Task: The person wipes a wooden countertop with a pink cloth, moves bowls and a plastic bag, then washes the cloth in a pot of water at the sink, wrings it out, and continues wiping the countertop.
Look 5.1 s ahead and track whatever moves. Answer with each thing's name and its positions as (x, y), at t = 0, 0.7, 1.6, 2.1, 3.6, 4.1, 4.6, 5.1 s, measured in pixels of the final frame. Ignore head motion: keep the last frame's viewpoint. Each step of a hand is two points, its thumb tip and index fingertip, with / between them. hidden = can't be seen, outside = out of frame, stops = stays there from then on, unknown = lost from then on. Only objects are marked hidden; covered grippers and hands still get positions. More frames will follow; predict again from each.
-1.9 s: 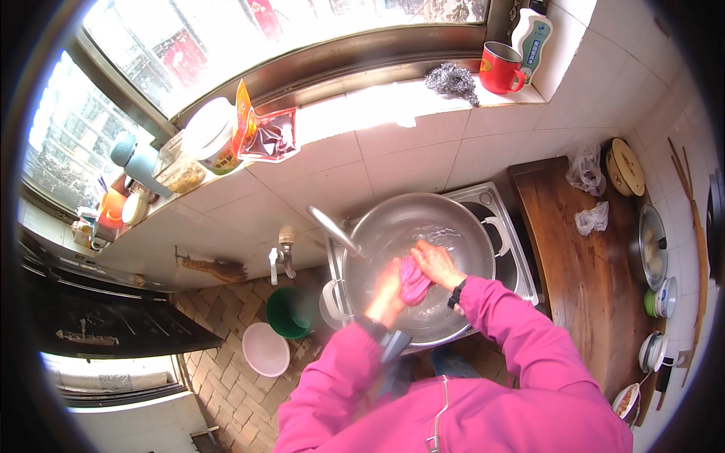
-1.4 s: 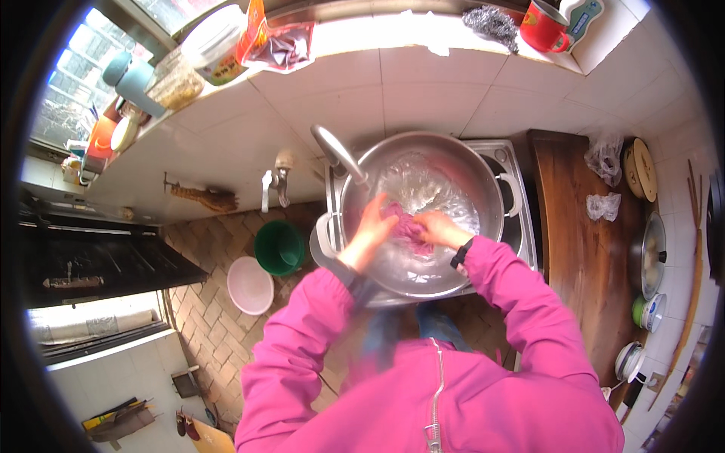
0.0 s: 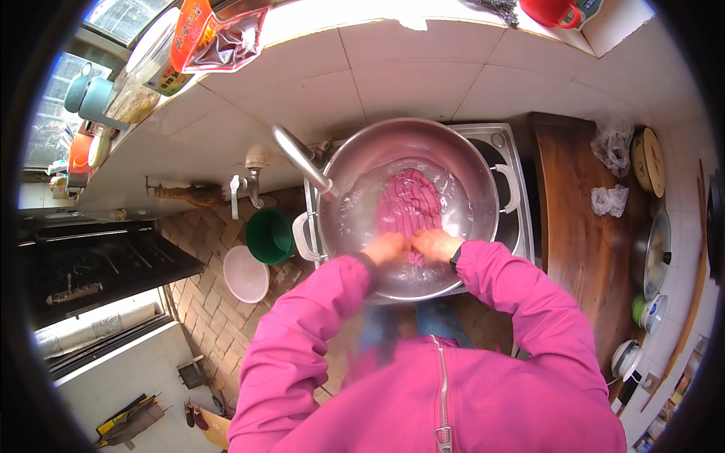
pink cloth: (409, 211) (439, 224) (432, 208) (459, 182) (405, 211) (403, 219) (406, 215) (387, 214)
left hand: (403, 254)/(409, 249) (430, 165)/(434, 141) (426, 222)/(432, 193) (419, 199)/(423, 183) (393, 212)/(378, 202) (391, 196)/(408, 198) (392, 194)/(399, 192) (363, 209)/(355, 197)
right hand: (418, 254)/(407, 245) (476, 211)/(405, 93) (440, 213)/(431, 202) (517, 210)/(508, 203) (424, 210)/(426, 185) (386, 235)/(390, 226) (402, 188)/(407, 187) (406, 238)/(403, 215)

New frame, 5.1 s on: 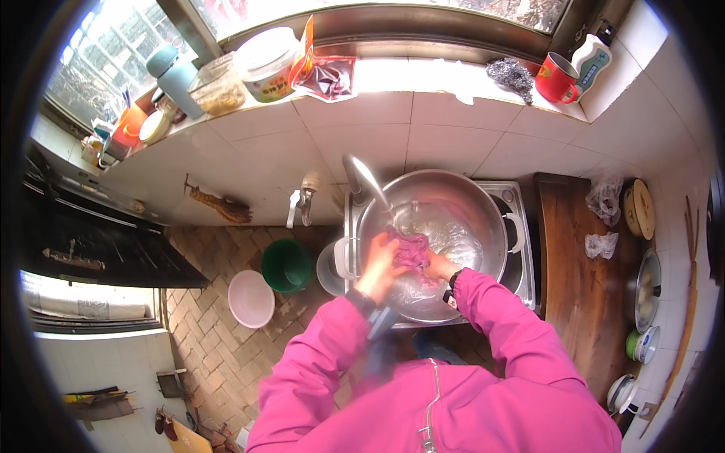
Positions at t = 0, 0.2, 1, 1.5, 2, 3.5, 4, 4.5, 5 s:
pink cloth: (411, 251) (420, 261) (426, 247) (465, 229) (468, 222) (430, 243) (446, 259) (439, 234) hidden
left hand: (397, 241)/(388, 233) (396, 238)/(387, 232) (419, 244)/(413, 223) (469, 226)/(471, 207) (455, 224)/(454, 212) (442, 239)/(446, 245) (455, 273)/(450, 275) (433, 244)/(427, 246) (460, 266)/(443, 270)
right hand: (423, 276)/(421, 257) (436, 249)/(441, 239) (439, 258)/(420, 246) (471, 230)/(464, 210) (489, 233)/(487, 219) (453, 291)/(439, 284) (452, 258)/(448, 246) (446, 253)/(458, 212) (454, 260)/(458, 243)

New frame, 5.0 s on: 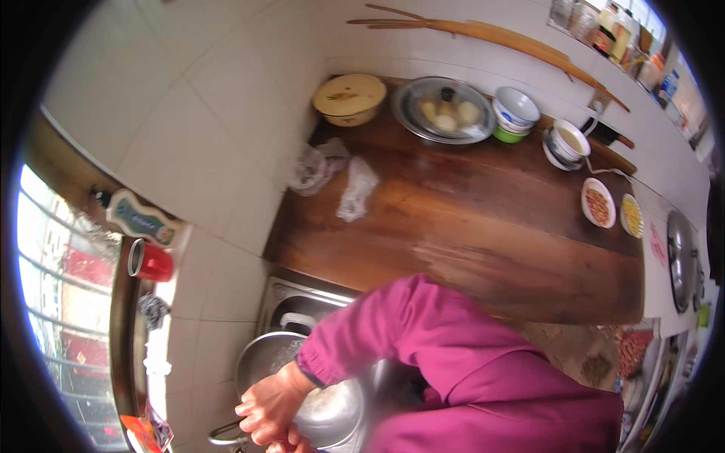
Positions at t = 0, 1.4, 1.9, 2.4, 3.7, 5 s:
pink cloth: hidden (279, 410) (287, 443) (308, 409) (332, 401) hidden
left hand: (279, 435)/(279, 446) (287, 416)/(273, 410) (300, 446)/outside (324, 407)/(319, 402) (331, 406)/(326, 399) outside
right hand: (275, 435)/(262, 430) (298, 426)/(262, 393) (294, 437)/outside (301, 402)/(295, 403) (338, 401)/(330, 400) outside

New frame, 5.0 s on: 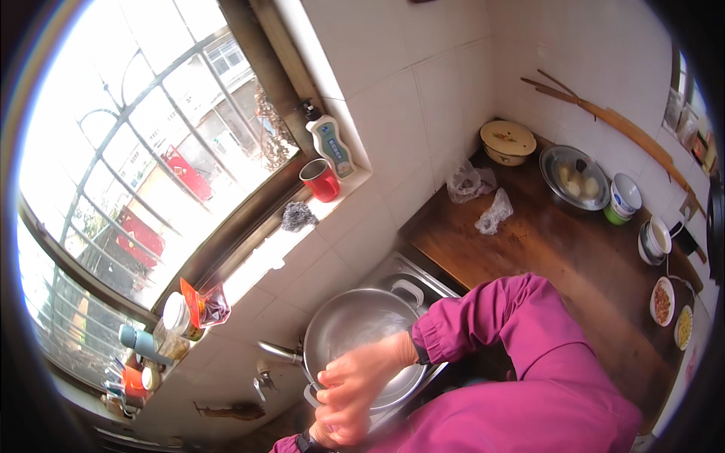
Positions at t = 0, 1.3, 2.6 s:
left hand: (323, 386)/(331, 415) (375, 373)/(376, 377) (370, 366)/(366, 360)
right hand: (340, 401)/(323, 413) (365, 376)/(363, 369) (380, 370)/(365, 356)

